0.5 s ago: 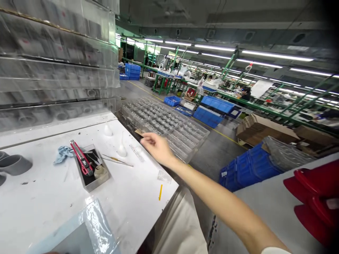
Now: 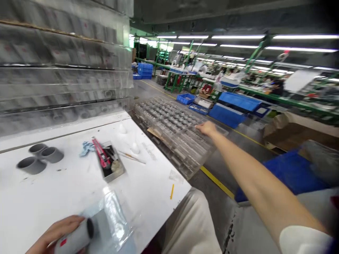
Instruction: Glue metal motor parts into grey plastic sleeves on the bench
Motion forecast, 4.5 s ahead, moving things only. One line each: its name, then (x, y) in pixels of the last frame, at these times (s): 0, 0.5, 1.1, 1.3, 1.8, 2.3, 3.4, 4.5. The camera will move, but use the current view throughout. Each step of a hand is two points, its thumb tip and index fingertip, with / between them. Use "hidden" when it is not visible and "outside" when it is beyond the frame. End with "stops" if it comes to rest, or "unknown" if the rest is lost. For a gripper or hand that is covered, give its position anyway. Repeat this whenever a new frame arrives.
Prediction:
grey plastic sleeve with red mark: hidden (76, 238) (80, 242) (79, 244) (75, 246) (76, 248) (76, 251) (78, 243)
round metal motor part: hidden hidden (144, 195) (144, 196) (134, 198) (96, 236) (94, 242) (80, 242)

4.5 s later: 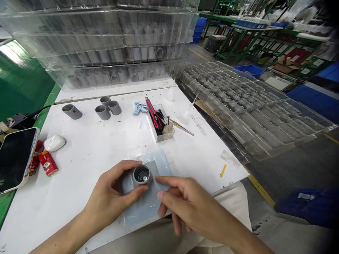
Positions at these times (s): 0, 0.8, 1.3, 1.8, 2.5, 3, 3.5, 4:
grey plastic sleeve with red mark: (142, 177) (143, 178) (142, 179) (143, 179) (149, 195) (144, 189) (149, 190) (148, 186)
thin metal pick with dark knob: (168, 121) (180, 113) (153, 165) (151, 166) (181, 114) (204, 146) (158, 180) (163, 180)
left hand: (144, 184)/(141, 166) (143, 186)/(142, 169) (144, 185)/(142, 167) (144, 187)/(142, 169) (140, 195)/(154, 183) (142, 192)/(150, 176) (146, 194)/(158, 175) (146, 195)/(154, 171)
right hand: (158, 187)/(152, 177) (183, 112)/(181, 111) (156, 165)/(149, 163) (153, 167)/(146, 164) (179, 115)/(177, 115) (207, 148)/(196, 138) (161, 180)/(151, 179) (164, 180)/(154, 178)

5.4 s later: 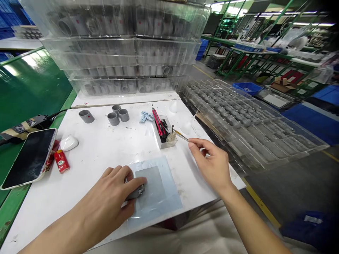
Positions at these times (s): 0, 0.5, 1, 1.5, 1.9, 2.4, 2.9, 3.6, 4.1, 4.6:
white glue squeeze bottle: (189, 125) (189, 125) (198, 146) (213, 179) (215, 197) (206, 204) (199, 205) (194, 201) stops
grey plastic sleeve with red mark: (86, 116) (86, 116) (86, 116) (104, 135) (146, 183) (144, 183) (143, 182) (144, 183) stops
right hand: (191, 144)/(189, 141) (188, 130)/(190, 124) unknown

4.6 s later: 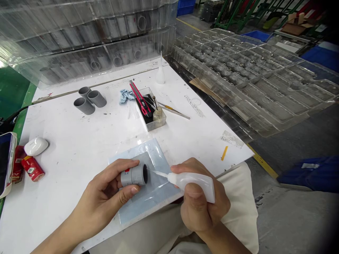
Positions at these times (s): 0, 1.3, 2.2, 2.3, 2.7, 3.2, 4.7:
white glue squeeze bottle: (194, 185) (201, 186) (191, 188) (191, 187) (192, 186) stops
left hand: (137, 181)/(137, 163) (134, 183)/(138, 170) (138, 184)/(135, 167) (138, 184)/(136, 167) (137, 186)/(136, 167) (134, 188)/(137, 168) (136, 186)/(136, 177)
right hand: (185, 184)/(177, 173) (200, 184)/(183, 177) (182, 189)/(174, 171) (183, 188)/(173, 171) (186, 186)/(175, 171) (188, 186)/(177, 173) (186, 191)/(176, 172)

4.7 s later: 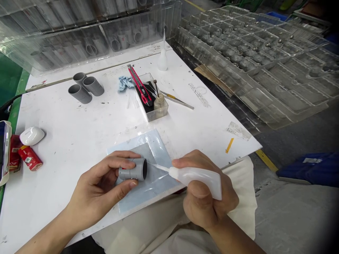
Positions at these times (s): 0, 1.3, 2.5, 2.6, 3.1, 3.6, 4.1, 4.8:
white glue squeeze bottle: (198, 180) (206, 175) (195, 164) (195, 164) (197, 163) (200, 164) (201, 165) (200, 168)
left hand: (136, 177)/(135, 168) (135, 180)/(126, 187) (135, 181)/(127, 186) (135, 182)/(127, 185) (136, 181)/(127, 182) (134, 186)/(129, 178) (129, 181)/(128, 170) (130, 180)/(130, 169)
right hand: (189, 184)/(178, 163) (200, 173)/(182, 167) (191, 159)/(175, 161) (192, 158)/(176, 161) (196, 157)/(178, 161) (200, 157)/(180, 160) (202, 161)/(181, 162) (198, 162)/(180, 164)

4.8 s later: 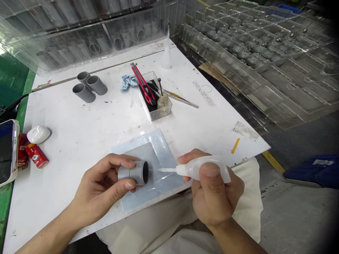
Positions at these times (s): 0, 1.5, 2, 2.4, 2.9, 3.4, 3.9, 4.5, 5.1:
white glue squeeze bottle: (206, 169) (189, 88) stops
grey plastic sleeve with red mark: (133, 173) hidden hidden hidden (136, 170) (136, 171) (137, 170) (138, 171) (133, 164)
round metal motor part: hidden hidden outside (229, 135) (205, 146) (161, 172) (155, 171) (154, 172) (150, 163)
right hand: (204, 163)/(185, 164) outside outside (241, 134)/(228, 127) (214, 150)/(204, 143) (169, 174)/(162, 163) (162, 175)/(156, 165) (160, 178)/(153, 167) (156, 165)/(151, 160)

